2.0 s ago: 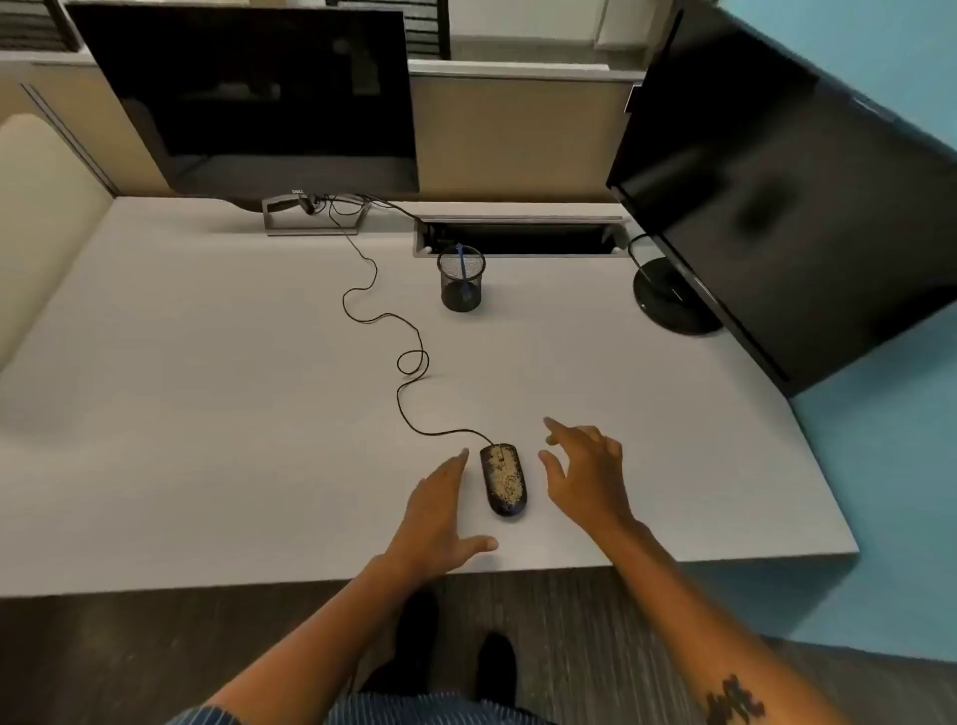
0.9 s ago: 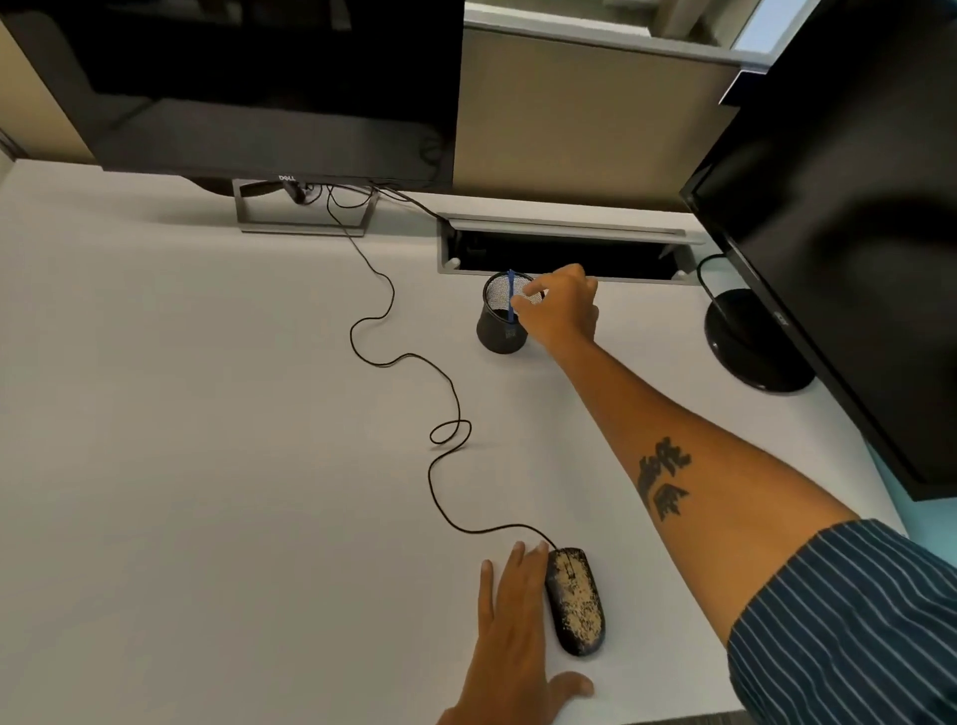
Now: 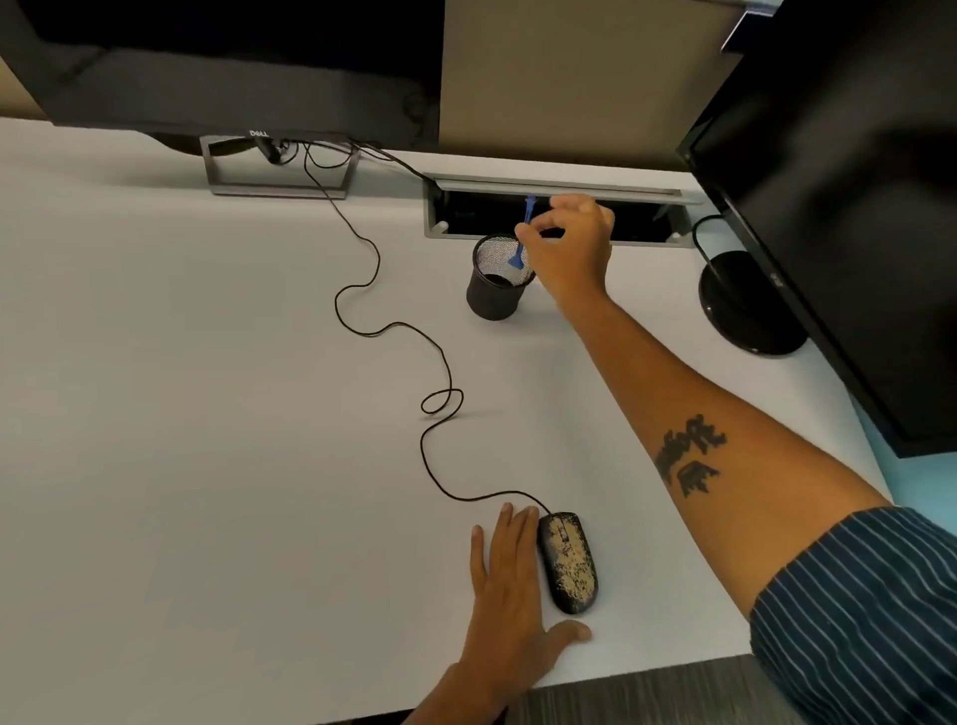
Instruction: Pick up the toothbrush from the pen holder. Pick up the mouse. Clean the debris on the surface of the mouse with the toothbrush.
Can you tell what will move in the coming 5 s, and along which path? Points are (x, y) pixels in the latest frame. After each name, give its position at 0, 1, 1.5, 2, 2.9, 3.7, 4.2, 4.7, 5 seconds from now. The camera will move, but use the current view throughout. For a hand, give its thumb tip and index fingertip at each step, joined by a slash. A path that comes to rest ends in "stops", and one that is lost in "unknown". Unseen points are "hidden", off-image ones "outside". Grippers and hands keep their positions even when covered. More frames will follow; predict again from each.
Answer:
small blue toothbrush: (523, 235) (782, 537) (853, 647) outside outside outside outside outside outside
black wired computer mouse: (567, 562) (569, 562) (611, 589) outside outside outside outside outside outside
left hand: (603, 627)/(535, 522) (597, 620)/(546, 505) (628, 664)/(596, 517) outside/(742, 615) outside outside outside outside outside
right hand: (523, 227)/(531, 233) (788, 532)/(805, 532) (878, 649)/(886, 645) outside outside outside outside outside outside

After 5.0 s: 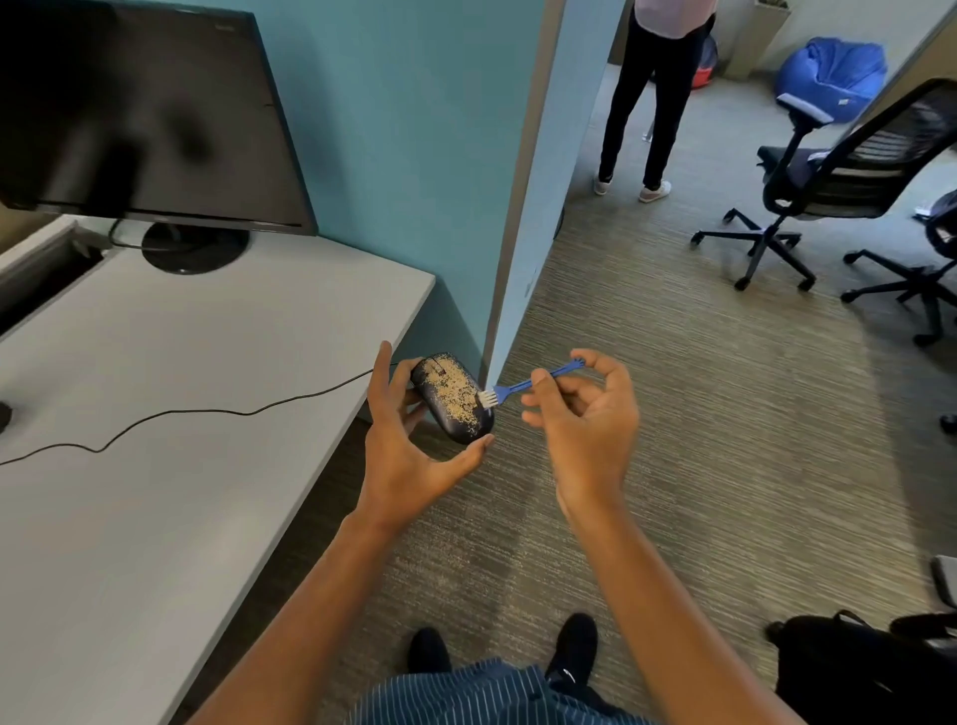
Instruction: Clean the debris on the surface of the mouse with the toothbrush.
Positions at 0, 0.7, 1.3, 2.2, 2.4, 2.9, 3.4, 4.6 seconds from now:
small blue toothbrush: (531, 383) (530, 378) (521, 380) (534, 410) (560, 402) (532, 411) (537, 400) (519, 392)
right hand: (541, 374)/(575, 353) (540, 368)/(575, 347) (530, 370)/(566, 345) (543, 401)/(581, 379) (573, 395)/(613, 377) (546, 404)/(584, 382) (548, 394)/(586, 374) (534, 382)/(574, 359)

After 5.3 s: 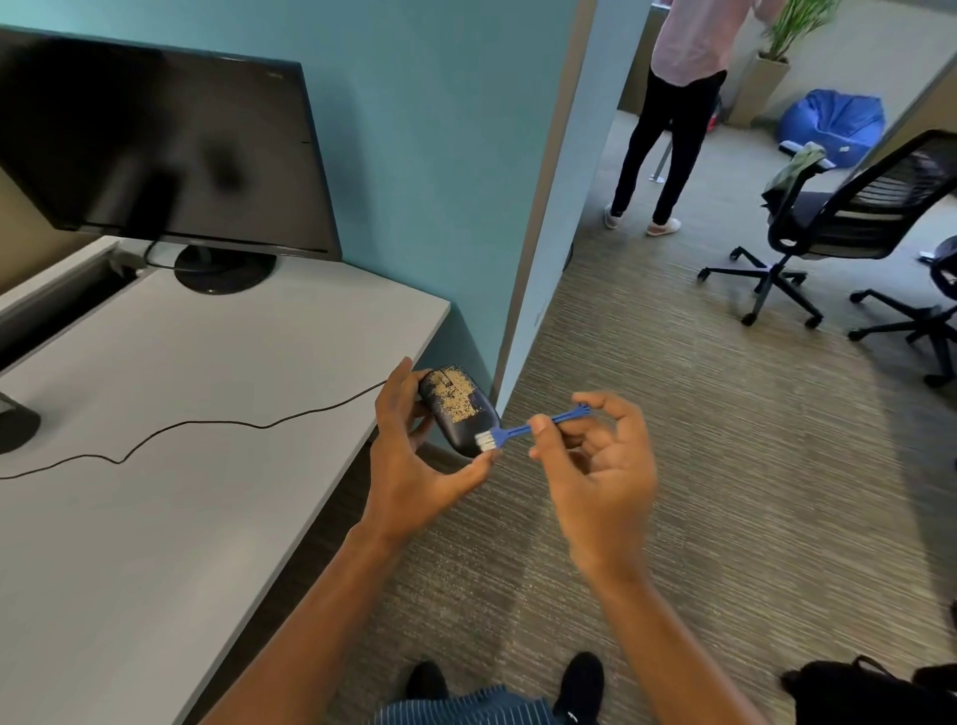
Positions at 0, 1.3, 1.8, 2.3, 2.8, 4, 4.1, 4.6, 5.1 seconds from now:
small blue toothbrush: (532, 426) (535, 410) (537, 393) (526, 392) (493, 407) (533, 372) (507, 377) (492, 376) (553, 372)
right hand: (544, 421)/(577, 395) (539, 407)/(567, 375) (542, 386)/(574, 359) (539, 383)/(572, 361) (499, 403)/(529, 373) (542, 366)/(573, 346) (517, 373)/(546, 349) (500, 369)/(528, 346) (563, 365)/(589, 347)

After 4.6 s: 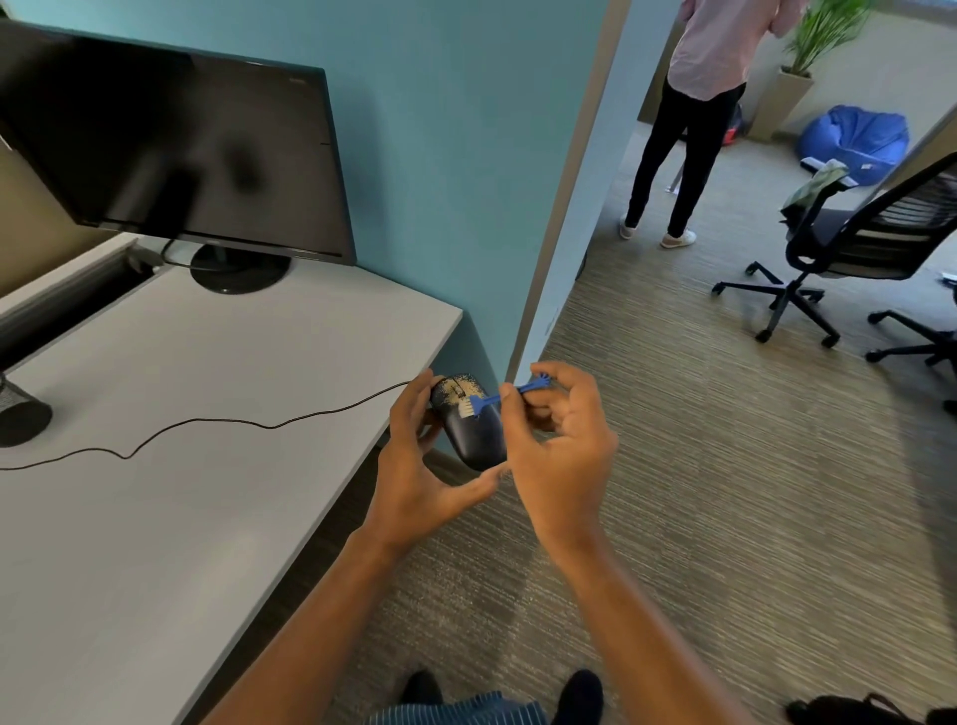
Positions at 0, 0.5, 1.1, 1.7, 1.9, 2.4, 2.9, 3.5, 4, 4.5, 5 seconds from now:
small blue toothbrush: (505, 395) (568, 391) (554, 381) (549, 373) (511, 380) (538, 364) (538, 364) (536, 362) (534, 361) (526, 364) (505, 369)
black wired computer mouse: (470, 422) (472, 417) (472, 414) (472, 413) (471, 413) (470, 412) (470, 413) (473, 420) (467, 427) (457, 433) (453, 437)
left hand: (503, 475)/(428, 371) (505, 468)/(433, 372) (506, 460)/(431, 370) (504, 464)/(432, 369) (506, 465)/(436, 363) (503, 461)/(429, 366) (506, 460)/(432, 368) (501, 475)/(435, 373) (495, 476)/(435, 372) (481, 483)/(426, 373) (474, 488)/(420, 379)
right hand: (514, 388)/(543, 365) (578, 385)/(605, 368) (563, 376)/(591, 360) (558, 367)/(587, 348) (517, 375)/(544, 349) (547, 358)/(574, 338) (549, 357)/(576, 339) (548, 353)/(574, 335) (544, 353)/(569, 334) (534, 353)/(558, 334) (515, 356)/(539, 335)

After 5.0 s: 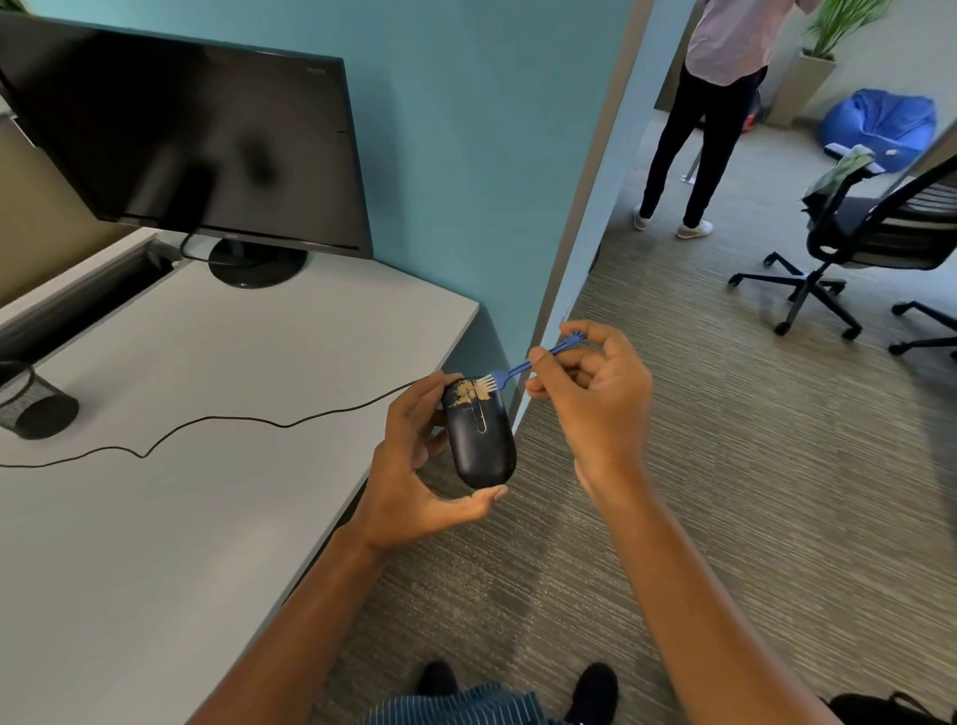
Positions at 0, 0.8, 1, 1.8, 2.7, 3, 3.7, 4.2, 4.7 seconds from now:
small blue toothbrush: (531, 363) (534, 357) (550, 351) (547, 360) (557, 359) stops
black wired computer mouse: (478, 432) (479, 425) (479, 423) (480, 412) (492, 411) (494, 413) (497, 423) stops
left hand: (500, 484)/(445, 373) (496, 479)/(442, 372) (495, 480)/(443, 371) (498, 468)/(447, 363) (507, 468)/(460, 363) (512, 467)/(463, 361) (513, 480)/(465, 368) (510, 486)/(463, 376) (514, 488)/(465, 376)
right hand: (542, 350)/(566, 329) (544, 346)/(569, 325) (556, 343)/(583, 324) (557, 350)/(583, 331) (568, 351)/(594, 333) (567, 352)/(592, 333) (570, 341)/(597, 321) (571, 344)/(597, 325) (566, 349)/(590, 329)

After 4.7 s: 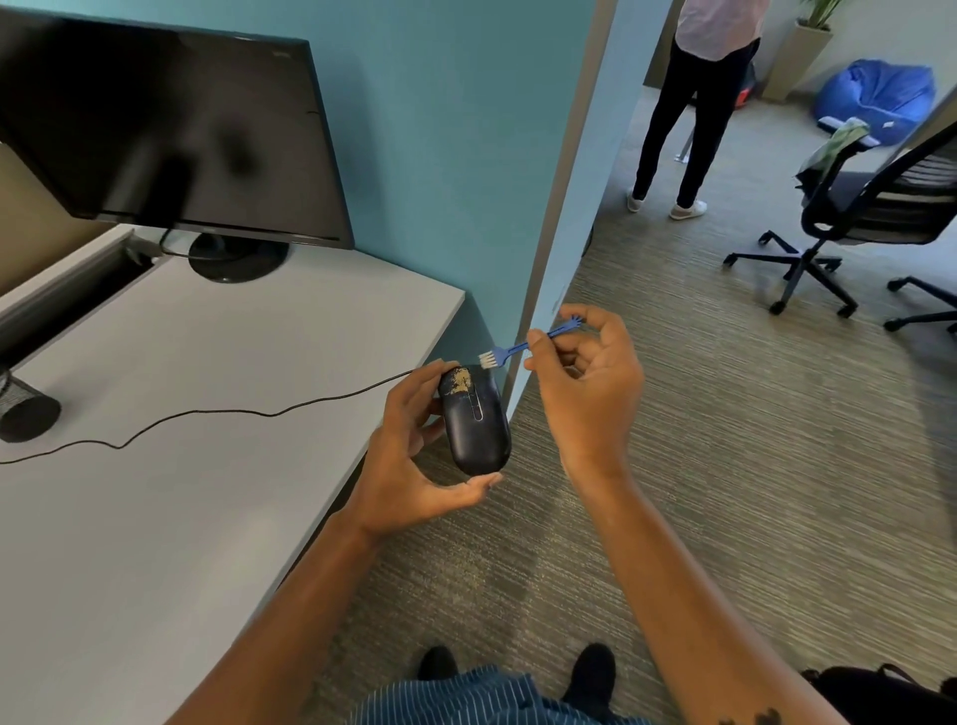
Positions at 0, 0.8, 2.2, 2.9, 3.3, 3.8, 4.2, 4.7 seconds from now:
small blue toothbrush: (532, 341) (532, 346) (539, 356) (547, 361) (544, 385) (538, 363) (514, 356) (521, 344)
black wired computer mouse: (474, 419) (476, 424) (473, 422) (470, 423) (469, 424) (468, 433) stops
right hand: (539, 336)/(564, 314) (536, 339)/(562, 316) (545, 345)/(569, 314) (554, 353)/(580, 322) (553, 373)/(578, 340) (544, 353)/(567, 322) (518, 340)/(531, 304) (524, 330)/(539, 292)

